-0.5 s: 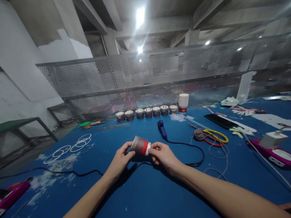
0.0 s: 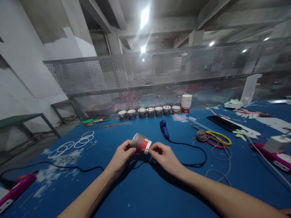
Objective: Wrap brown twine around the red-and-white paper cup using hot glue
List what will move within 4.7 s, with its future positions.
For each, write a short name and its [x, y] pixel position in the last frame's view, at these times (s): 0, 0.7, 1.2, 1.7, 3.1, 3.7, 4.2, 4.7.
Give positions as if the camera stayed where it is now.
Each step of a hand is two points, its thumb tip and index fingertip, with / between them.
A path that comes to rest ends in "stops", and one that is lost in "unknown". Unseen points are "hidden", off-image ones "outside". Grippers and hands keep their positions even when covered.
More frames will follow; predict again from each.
brown twine strand: [150, 151] [153, 147] [150, 153] [152, 141] [149, 152] [155, 145] [152, 147] [150, 153]
left hand: [137, 149]/[136, 148] [136, 156]/[144, 149] [139, 147]/[140, 145] [133, 150]/[137, 145] [139, 150]/[139, 145] [135, 151]/[135, 148] [134, 157]/[142, 147] [138, 146]/[137, 146]
right hand: [150, 151]/[151, 153] [150, 146]/[155, 148] [150, 154]/[151, 156] [153, 144]/[154, 148] [150, 155]/[148, 157] [156, 139]/[155, 147] [150, 148]/[153, 151] [150, 154]/[149, 157]

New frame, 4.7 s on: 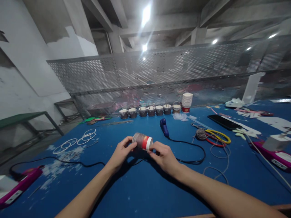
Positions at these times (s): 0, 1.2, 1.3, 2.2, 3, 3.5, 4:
twine-wrapped red-and-white paper cup: [143, 142] [140, 150] [141, 150] [142, 150] [142, 144] [140, 143] [142, 149]
brown twine strand: [150, 150] [150, 149] [150, 148] [152, 148] [153, 148] [153, 142] [152, 147]
left hand: [138, 143]/[138, 143] [137, 143]/[137, 144] [138, 144]/[137, 144] [139, 146]/[141, 142] [142, 152]/[143, 143] [138, 143]/[136, 146] [139, 145]/[140, 144]
right hand: [149, 151]/[148, 154] [150, 150]/[149, 155] [150, 149]/[150, 154] [151, 150]/[151, 151] [152, 145]/[154, 150] [153, 141]/[155, 146] [151, 151]/[151, 151]

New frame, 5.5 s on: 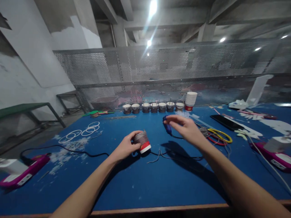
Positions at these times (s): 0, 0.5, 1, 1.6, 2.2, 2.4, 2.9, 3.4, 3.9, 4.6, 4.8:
blue hot glue gun: [167, 126] [166, 118] [169, 129] [162, 151] [161, 153] [162, 152] [162, 153] [161, 155] [162, 153] [162, 155] [161, 156]
right hand: [169, 122]/[165, 120] [164, 120]/[165, 119] [165, 134]/[166, 137] [162, 156]/[163, 159] [161, 157]/[162, 159] [161, 156]/[162, 159] [161, 157]/[162, 159] [162, 158]/[162, 160] [162, 157]/[163, 159] [161, 159]/[163, 161] [162, 160]/[163, 162]

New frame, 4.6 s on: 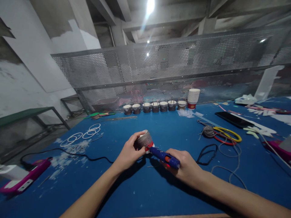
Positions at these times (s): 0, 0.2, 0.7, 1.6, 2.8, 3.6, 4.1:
blue hot glue gun: [165, 157] [164, 159] [167, 156] hidden [167, 128] stops
brown twine strand: [151, 167] [151, 167] [151, 167] [151, 167] [156, 149] [153, 147] [153, 148]

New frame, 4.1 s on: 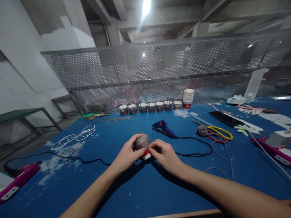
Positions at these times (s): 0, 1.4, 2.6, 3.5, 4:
twine-wrapped red-and-white paper cup: [144, 146] [144, 146] [145, 147] [141, 140] [141, 139]
brown twine strand: [149, 148] [149, 150] [152, 147] [149, 159] [160, 155]
left hand: [145, 150]/[145, 138] [145, 152]/[146, 139] [143, 152]/[145, 139] [140, 145]/[138, 133] [140, 144]/[137, 132]
right hand: [150, 150]/[148, 152] [150, 150]/[152, 154] [152, 148]/[153, 151] [153, 196]/[152, 185] unknown

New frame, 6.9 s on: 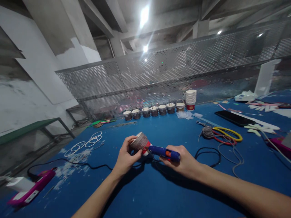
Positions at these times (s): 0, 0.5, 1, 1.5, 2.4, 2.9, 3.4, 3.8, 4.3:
twine-wrapped red-and-white paper cup: [141, 144] [141, 144] [142, 145] [142, 145] [143, 144] [146, 144] [148, 147] [149, 149] [150, 152]
blue hot glue gun: [164, 152] [165, 150] [166, 147] [166, 146] [171, 140] [174, 136] stops
brown twine strand: [156, 160] [156, 160] [156, 160] [156, 160] [156, 160] [157, 158] [157, 154] stops
left hand: [142, 150]/[137, 138] [142, 150]/[137, 139] [141, 151]/[137, 139] [141, 151]/[137, 139] [142, 148]/[139, 137] [146, 150]/[140, 138] [148, 153]/[145, 141] [151, 155]/[149, 143] [151, 157]/[150, 145]
right hand: [162, 157]/[168, 161] [162, 156]/[168, 159] [162, 153]/[161, 156] [163, 152]/[162, 156] unknown

